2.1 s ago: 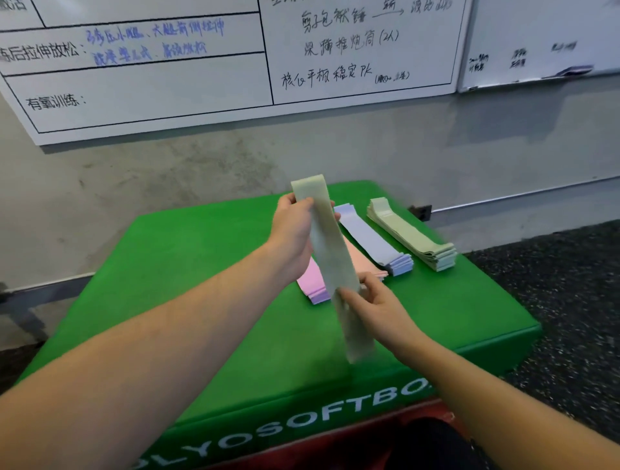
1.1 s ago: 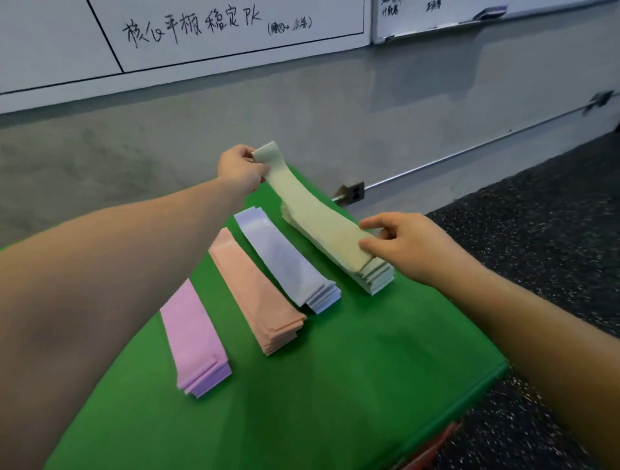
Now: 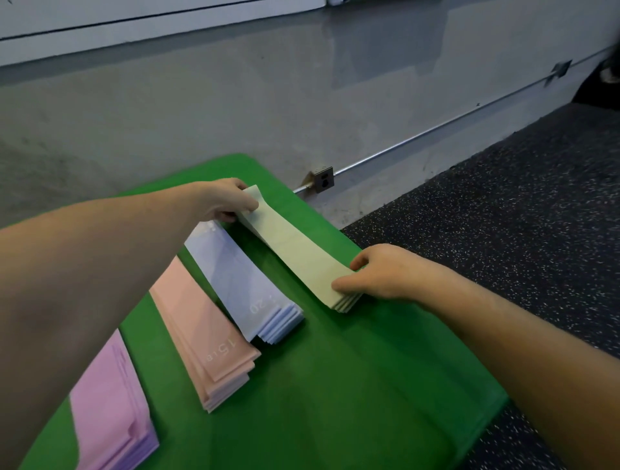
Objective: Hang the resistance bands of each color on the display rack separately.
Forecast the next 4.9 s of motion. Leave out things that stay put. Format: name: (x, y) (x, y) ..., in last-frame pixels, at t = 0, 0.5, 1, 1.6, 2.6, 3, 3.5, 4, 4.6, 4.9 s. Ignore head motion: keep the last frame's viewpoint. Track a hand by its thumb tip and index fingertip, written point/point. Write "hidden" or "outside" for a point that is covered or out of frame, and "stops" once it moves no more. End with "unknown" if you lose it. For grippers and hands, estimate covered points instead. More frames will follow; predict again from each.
stack of green resistance bands: (298, 252) (295, 250) (99, 357) hidden hidden hidden outside hidden hidden hidden
left hand: (252, 207)/(248, 193) (240, 189)/(252, 168) outside/(11, 224) outside unknown
right hand: (334, 284)/(350, 280) (336, 296)/(349, 285) (305, 327)/(287, 281) outside outside outside outside outside unknown

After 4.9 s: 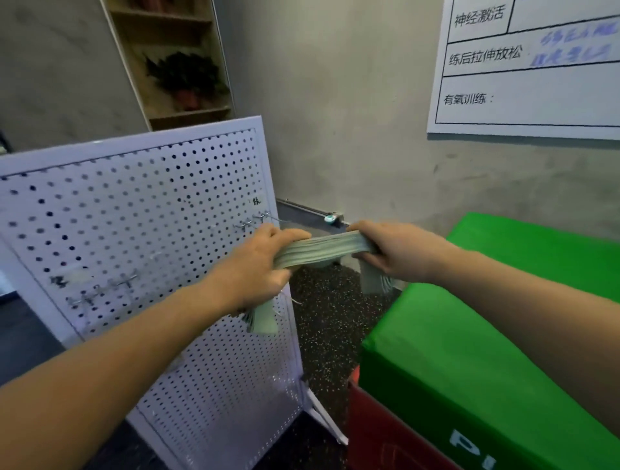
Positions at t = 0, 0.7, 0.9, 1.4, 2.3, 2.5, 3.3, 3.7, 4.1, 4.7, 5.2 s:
stack of green resistance bands: (322, 249) (267, 222) (271, 222) (277, 222) (277, 220) (259, 223) stops
left hand: (294, 267)/(313, 230) (241, 235)/(244, 204) (245, 235)/(248, 203) (264, 244)/(255, 212) (268, 228)/(261, 212) (326, 230)/(321, 220) outside outside outside outside outside
right hand: (356, 254)/(348, 235) (286, 215)/(284, 202) (292, 216)/(288, 200) (281, 230)/(286, 212) (311, 237)/(319, 212) (379, 260)/(379, 237) outside outside outside outside outside

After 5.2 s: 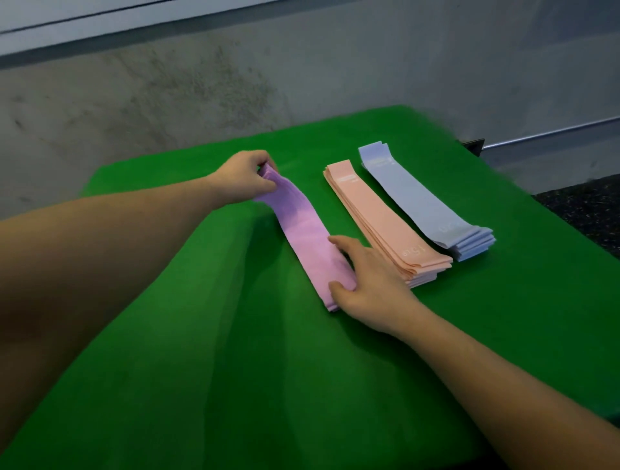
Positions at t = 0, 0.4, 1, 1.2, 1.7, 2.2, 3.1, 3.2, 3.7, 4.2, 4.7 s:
stack of purple resistance bands: (307, 235) (265, 242) (204, 323) (208, 335) (201, 346) (208, 356) (75, 406) (1, 436) hidden hidden hidden
left hand: (266, 185)/(269, 181) (180, 219)/(192, 208) (104, 343)/(143, 299) (115, 360)/(137, 332) (126, 373)/(130, 355) (122, 380)/(108, 376) outside outside unknown
right hand: (329, 283)/(329, 233) (333, 278)/(319, 214) (281, 306)/(251, 297) (296, 326)/(243, 300) (256, 334)/(276, 310) (287, 336)/(293, 324) (205, 340)/(161, 356) (153, 364)/(106, 382) unknown

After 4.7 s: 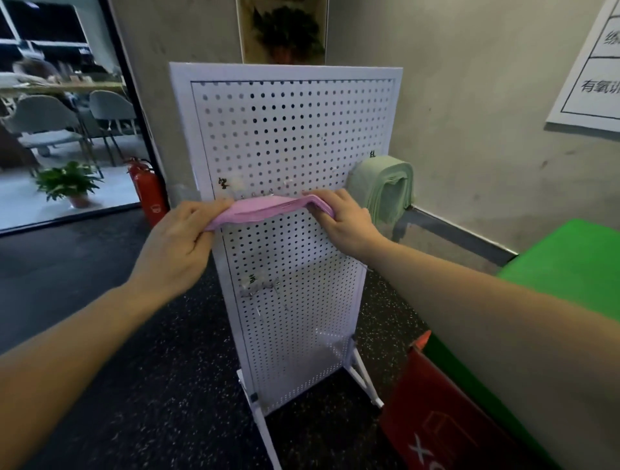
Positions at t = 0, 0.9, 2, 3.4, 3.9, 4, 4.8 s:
left hand: (212, 226)/(229, 199) (238, 242)/(226, 216) outside outside outside outside outside
right hand: (311, 200)/(303, 193) (292, 263)/(306, 232) outside outside outside outside outside

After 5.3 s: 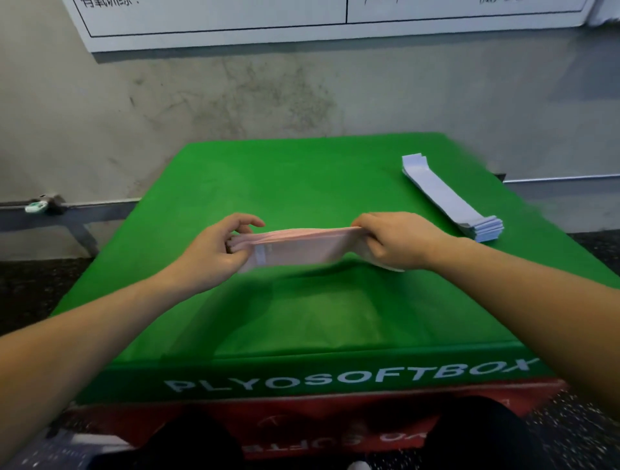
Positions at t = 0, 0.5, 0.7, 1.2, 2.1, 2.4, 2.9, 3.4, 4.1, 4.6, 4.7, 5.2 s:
stack of peach resistance bands: (305, 246) (302, 265) (309, 263) (316, 263) (317, 264) (279, 262) (20, 339) outside outside outside outside outside
left hand: (249, 249)/(263, 227) (248, 264)/(258, 251) (265, 267)/(266, 240) (270, 262)/(274, 242) (287, 266)/(273, 257) (238, 274)/(219, 267) outside outside outside outside outside outside
right hand: (358, 237)/(355, 230) (352, 271)/(336, 235) (356, 267)/(355, 247) (373, 262)/(372, 257) (354, 268)/(363, 256) (323, 265)/(336, 254) (87, 319)/(76, 294) outside outside outside outside outside

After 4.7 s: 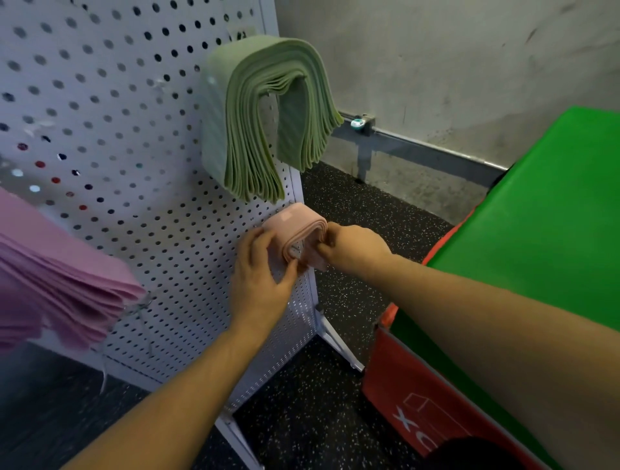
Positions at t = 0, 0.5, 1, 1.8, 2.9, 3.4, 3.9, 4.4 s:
left hand: (299, 262)/(274, 232) (359, 270)/(350, 253) outside outside outside outside outside outside
right hand: (311, 240)/(325, 238) (405, 260)/(406, 242) outside unknown

